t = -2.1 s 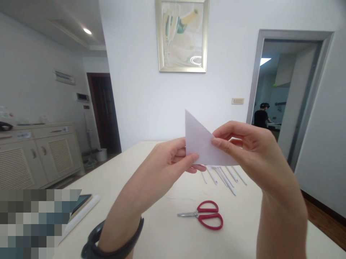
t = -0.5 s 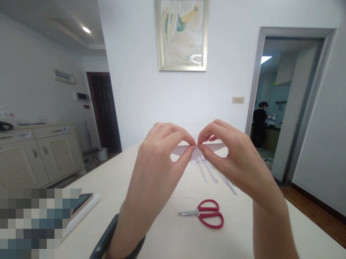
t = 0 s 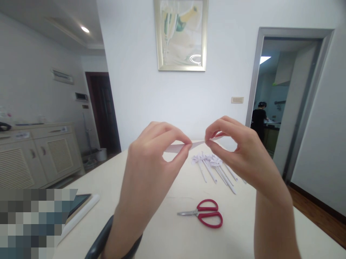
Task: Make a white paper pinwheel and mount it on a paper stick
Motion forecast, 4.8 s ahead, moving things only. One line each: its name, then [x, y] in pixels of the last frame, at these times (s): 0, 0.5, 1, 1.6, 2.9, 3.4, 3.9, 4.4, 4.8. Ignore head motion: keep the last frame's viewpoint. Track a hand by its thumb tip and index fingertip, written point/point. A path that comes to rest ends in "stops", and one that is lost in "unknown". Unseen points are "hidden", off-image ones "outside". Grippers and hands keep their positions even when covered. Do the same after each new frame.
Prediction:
square white paper sheet: [189, 146] [196, 149] [194, 150] [198, 151] [196, 152] [200, 149] [192, 148] [198, 148] [199, 149]
right hand: [211, 142]/[207, 145] [206, 146]/[203, 149] [205, 144]/[199, 148] [208, 145]/[204, 149] [206, 146]/[202, 150] [219, 143]/[217, 146] [228, 141]/[227, 142] [214, 144]/[213, 145] [215, 143]/[213, 146]

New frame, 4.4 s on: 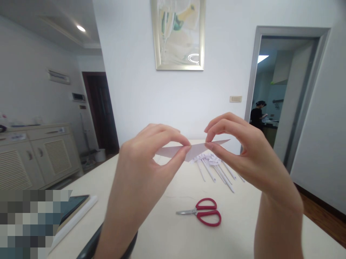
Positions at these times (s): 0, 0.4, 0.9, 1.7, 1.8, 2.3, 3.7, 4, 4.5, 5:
square white paper sheet: [195, 148] [196, 148] [197, 150] [207, 144] [207, 144] [220, 138] [215, 145] [215, 146] [211, 144] [211, 144]
left hand: [181, 148]/[187, 149] [183, 147]/[189, 149] [181, 150]/[188, 150] [174, 150]/[179, 152] [173, 151]/[179, 151] [172, 148]/[176, 149] [185, 143]/[186, 143] [180, 143]/[180, 151] [177, 139]/[178, 142] [180, 142]/[181, 142]
right hand: [211, 143]/[209, 144] [212, 143]/[210, 146] [212, 144]/[209, 146] [224, 137]/[226, 137] [224, 138]/[225, 137] [233, 130]/[237, 130] [226, 125]/[224, 131] [233, 126]/[219, 135] [230, 129]/[227, 149] [221, 131]/[225, 146]

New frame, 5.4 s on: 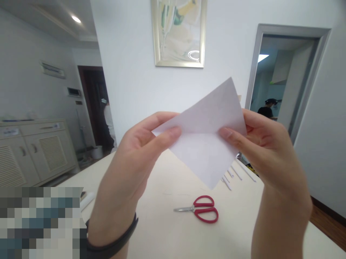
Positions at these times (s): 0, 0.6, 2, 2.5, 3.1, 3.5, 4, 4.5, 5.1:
square white paper sheet: [208, 133] [203, 136] [198, 137] [199, 134] [185, 124] [179, 120] [173, 118] [169, 113] [161, 109]
red-handled scissors: [197, 209] [197, 209] [197, 209] [197, 209] [197, 209] [197, 209] [190, 211] [186, 208] hidden
left hand: [177, 128]/[185, 112] [174, 125]/[188, 112] [172, 132]/[176, 128] [172, 136]/[175, 143] [158, 125]/[160, 141] [154, 122]/[158, 131] [146, 121]/[150, 130] [138, 120]/[143, 122] [124, 117]/[132, 113]
right hand: [222, 131]/[228, 141] [219, 137]/[217, 146] [224, 136]/[226, 146] [235, 126]/[234, 134] [215, 131]/[214, 141] [198, 193]/[197, 191] [201, 218]/[198, 210] [197, 209]/[195, 203] [180, 192]/[180, 188]

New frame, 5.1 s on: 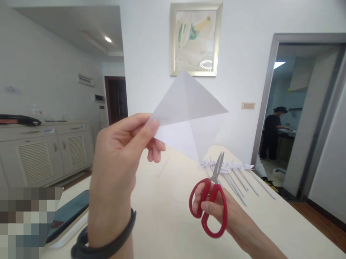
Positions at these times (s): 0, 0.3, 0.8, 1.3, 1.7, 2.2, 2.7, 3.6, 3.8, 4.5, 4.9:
square white paper sheet: [190, 119] [169, 100] [192, 114] [222, 114] [201, 112] [163, 95] [185, 99] [185, 97] [186, 98] [188, 98] [189, 98]
red-handled scissors: [212, 187] [222, 138] [271, 123] [281, 127] [269, 125] hidden hidden hidden hidden hidden [216, 162]
left hand: [158, 126]/[165, 123] [138, 118]/[144, 110] [162, 123]/[167, 117] [205, 136]/[198, 133] [199, 140]/[199, 157] [174, 125]/[174, 146] [188, 131]/[186, 153] [189, 134]/[184, 159] [189, 134]/[186, 159] [188, 134]/[185, 157] [188, 134]/[185, 156]
right hand: [200, 201]/[198, 196] [207, 150]/[207, 153] [235, 133]/[240, 135] [227, 136]/[235, 138] [225, 136]/[224, 142] [205, 160]/[192, 183] [203, 160]/[192, 176] [201, 161]/[191, 189] [200, 161]/[189, 189] [204, 159]/[199, 191] [199, 159]/[199, 193]

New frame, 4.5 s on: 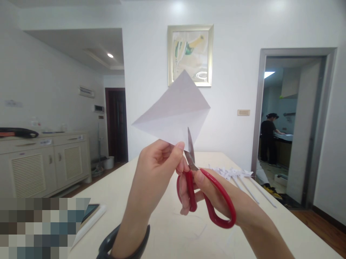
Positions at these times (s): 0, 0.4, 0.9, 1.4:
square white paper sheet: [180, 114] [181, 114] [196, 145] [192, 185]
red-handled scissors: [197, 175] [196, 175] [203, 190] [204, 225]
left hand: [181, 145]/[179, 168] [181, 145]/[179, 167] [200, 163]/[196, 176] [195, 203]/[195, 218]
right hand: [194, 170]/[192, 201] [191, 170]/[192, 203] [200, 186]/[196, 210] [196, 227]/[203, 244]

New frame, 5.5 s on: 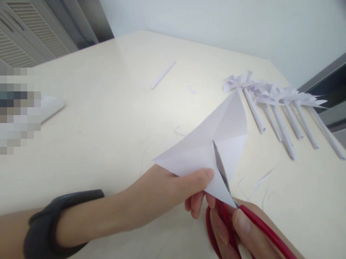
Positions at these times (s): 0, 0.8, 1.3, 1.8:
square white paper sheet: [212, 141] [207, 143] [203, 125] [216, 153]
left hand: [210, 173]/[193, 208] [214, 172]/[207, 207] [203, 154]/[193, 190] [188, 171]/[179, 173]

